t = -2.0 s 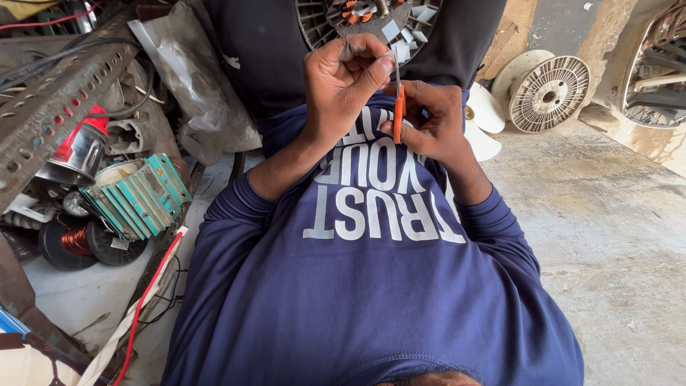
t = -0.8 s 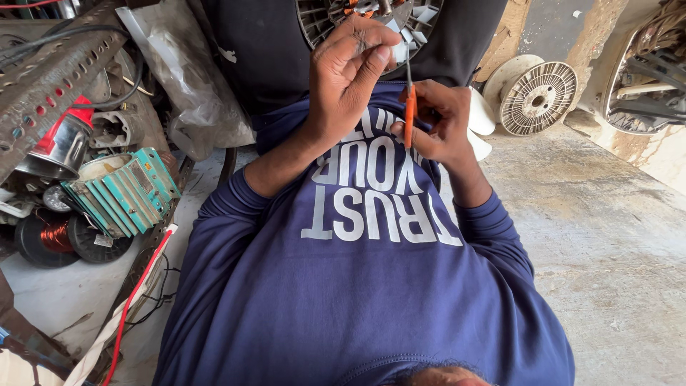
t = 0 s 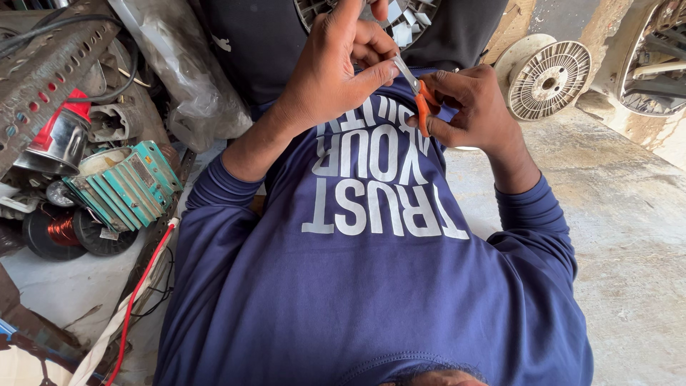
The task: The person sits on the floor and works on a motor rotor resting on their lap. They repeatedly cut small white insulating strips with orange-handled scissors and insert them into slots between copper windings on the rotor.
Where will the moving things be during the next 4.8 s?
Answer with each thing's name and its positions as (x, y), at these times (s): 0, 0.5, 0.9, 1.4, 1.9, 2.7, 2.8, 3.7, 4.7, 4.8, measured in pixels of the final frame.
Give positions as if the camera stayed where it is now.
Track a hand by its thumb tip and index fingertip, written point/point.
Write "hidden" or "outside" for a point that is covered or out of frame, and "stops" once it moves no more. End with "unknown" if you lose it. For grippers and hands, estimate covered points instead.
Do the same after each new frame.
orange-handled scissors: (418, 91) (426, 94) (445, 67) (446, 14) (443, 23) stops
small white insulating strip: (394, 59) (395, 63) (398, 61) (388, 52) (409, 69) (417, 76) (416, 74) (414, 67) (410, 57) (411, 60)
left hand: (397, 56)/(384, 6) (396, 58)/(386, 10) (396, 52)/(390, 20) (387, 49)/(386, 29) (402, 65)/(385, 45) (413, 75)/(392, 62) (414, 76)/(389, 62) (413, 66)/(405, 62) (408, 54)/(405, 55) (404, 50)/(402, 48)
right hand: (416, 117)/(419, 86) (428, 119)/(432, 95) (430, 93)/(447, 75) (443, 31)/(454, 31) (435, 51)/(435, 49) (423, 74)/(419, 72) (427, 72)/(420, 71) (419, 65)/(423, 54) (412, 64)/(418, 54) (405, 69)/(416, 48)

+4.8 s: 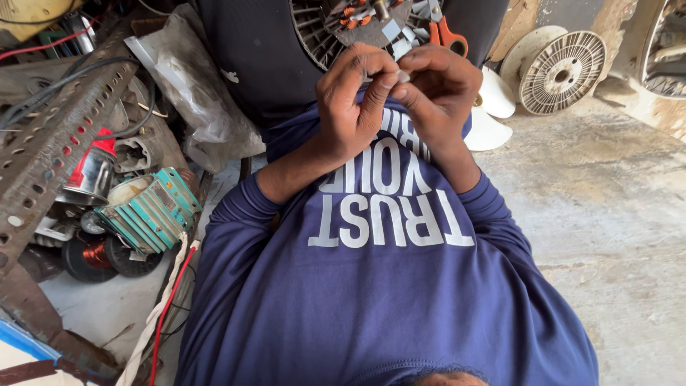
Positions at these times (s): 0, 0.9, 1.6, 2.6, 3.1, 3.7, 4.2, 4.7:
motor rotor with copper windings: (367, 14) (381, 15) (382, 16) (382, 9) (372, 19) (364, 23) (364, 28) (358, 23)
left hand: (394, 69)/(392, 66) (360, 30)/outside (370, 25)/(362, 9) (368, 19)/(361, 0) (365, 34)/outside (352, 52)/(348, 10) (345, 48)/(344, 16) (345, 40)/(342, 19)
right hand: (398, 84)/(408, 63) (398, 14)/(396, 18) (380, 14)/(381, 12) (373, 18)/(382, 9) (366, 37)/(384, 25) (364, 29)/(388, 24) (361, 40)/(400, 33) (356, 31)/(393, 36)

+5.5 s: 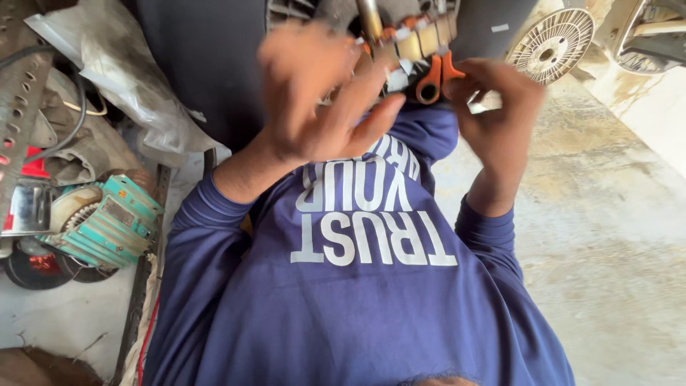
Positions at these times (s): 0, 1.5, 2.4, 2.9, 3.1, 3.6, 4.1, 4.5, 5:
orange-handled scissors: (441, 64) (399, 126) (399, 134) (401, 132) (403, 126) (405, 130) (410, 135) (414, 131) (453, 45)
motor rotor with copper windings: (394, 45) (373, 54) stops
left hand: (383, 102)/(376, 80) (391, 130)/(393, 128) (395, 134)/(397, 131) (395, 132)/(397, 128) (398, 130)/(400, 127) (401, 128)/(401, 122) (406, 127)/(403, 125) (407, 126)/(403, 124) (396, 128)/(396, 122)
right hand: (459, 82)/(463, 59) (387, 179)/(399, 147) (382, 182)/(391, 148) (385, 175)/(397, 148) (384, 168)/(399, 145) (388, 171)/(403, 141) (392, 175)/(404, 146) (398, 161)/(417, 150) (450, 69)/(472, 51)

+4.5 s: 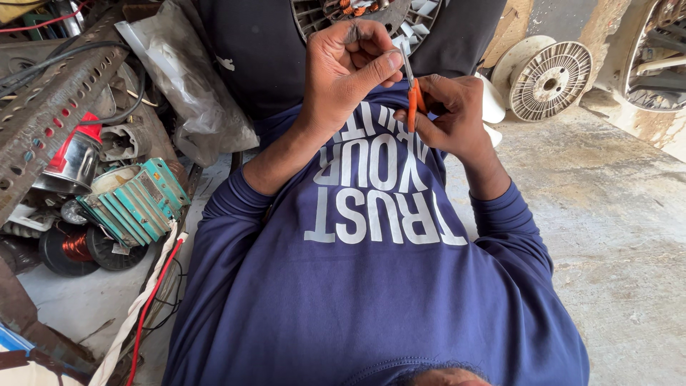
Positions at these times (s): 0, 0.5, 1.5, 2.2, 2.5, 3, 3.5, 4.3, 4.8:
orange-handled scissors: (413, 88) (445, 16) (440, 24) stops
motor rotor with copper windings: (364, 5) (364, 5) (364, 5) (364, 5) (364, 5) (364, 5) (364, 5) (364, 5) (380, 12)
small white insulating strip: (401, 54) (393, 61) (411, 66) (414, 82) (410, 75) (405, 75) (408, 77) (401, 64) hidden
left hand: (397, 55)/(394, 54) (388, 60)/(388, 55) (408, 66)/(400, 68) (415, 84)/(410, 84) (404, 73)/(406, 72) (403, 82)/(400, 76) (406, 72)/(400, 79) (403, 70)/(392, 58) (364, 21)/outside
right hand: (397, 109)/(415, 102) (444, 37)/(460, 13) (416, 70)/(415, 67) (425, 83)/(417, 80) (408, 85)/(415, 73) (409, 77)/(414, 63) (413, 82)/(414, 74) (410, 59)/(409, 57) (396, 13)/(402, 20)

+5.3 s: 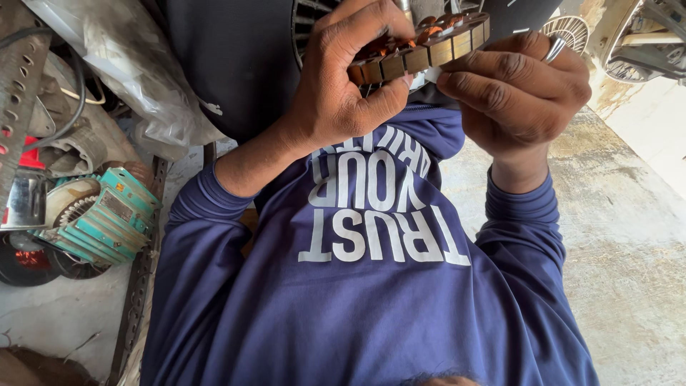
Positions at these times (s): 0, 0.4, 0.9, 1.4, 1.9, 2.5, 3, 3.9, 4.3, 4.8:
orange-handled scissors: (469, 31) (469, 31) (469, 31) (469, 31) (469, 31) (469, 31) (465, 35) (459, 41) (488, 54) (442, 81)
motor rotor with copper windings: (419, 49) (421, 45) (417, 35) (394, 50) (378, 38) (371, 14) (393, 34) (398, 21) stops
left hand: (406, 72)/(407, 48) (413, 66)/(409, 44) (405, 64)/(403, 37) (394, 105)/(387, 50) (377, 92)/(384, 68) (383, 72)/(391, 51) (395, 86)/(407, 47) (422, 66)/(433, 51) (429, 82)/(428, 82) (429, 83)/(433, 75)
right hand: (432, 73)/(443, 76) (429, 63)/(432, 63) (418, 55)/(421, 52) (407, 98)/(437, 80) (401, 98)/(434, 88) (399, 76)/(436, 84) (411, 113)/(428, 97) (471, 80)/(492, 54) (478, 99)/(498, 70) (439, 123)/(456, 98)

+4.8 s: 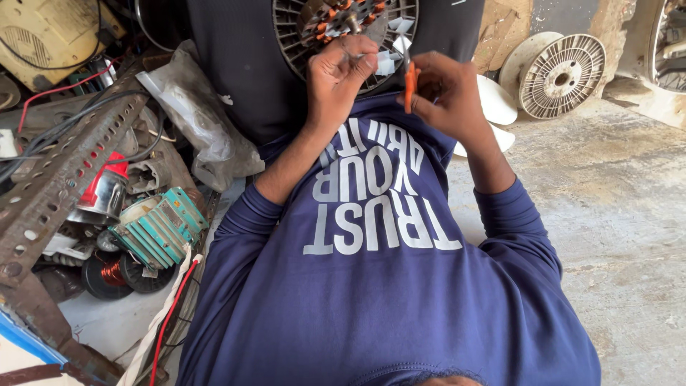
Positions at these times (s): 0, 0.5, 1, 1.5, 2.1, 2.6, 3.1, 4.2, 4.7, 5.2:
orange-handled scissors: (409, 71) (405, 75) (387, 93) (388, 99) (392, 96) (414, 50) (385, 99) (404, 76) (421, 24) (423, 27)
small white insulating strip: (384, 62) (381, 60) (383, 63) (380, 64) (382, 65) (363, 61) (375, 63) (361, 63) (367, 69) (390, 92)
left hand: (375, 57)/(378, 51) (368, 59)/(367, 50) (370, 60)/(370, 56) (368, 66)/(367, 60) (373, 69)/(374, 64) (358, 61)/(360, 48) (361, 64)/(361, 57) (353, 64)/(356, 58) (359, 72)/(358, 69) (382, 92)/(379, 86)
right hand: (400, 95)/(408, 70) (393, 104)/(405, 76) (377, 121)/(377, 88) (376, 130)/(377, 100) (379, 118)/(385, 99) (402, 78)/(411, 41) (373, 125)/(376, 82) (393, 95)/(404, 58) (424, 49)/(426, 22) (403, 86)/(397, 83)

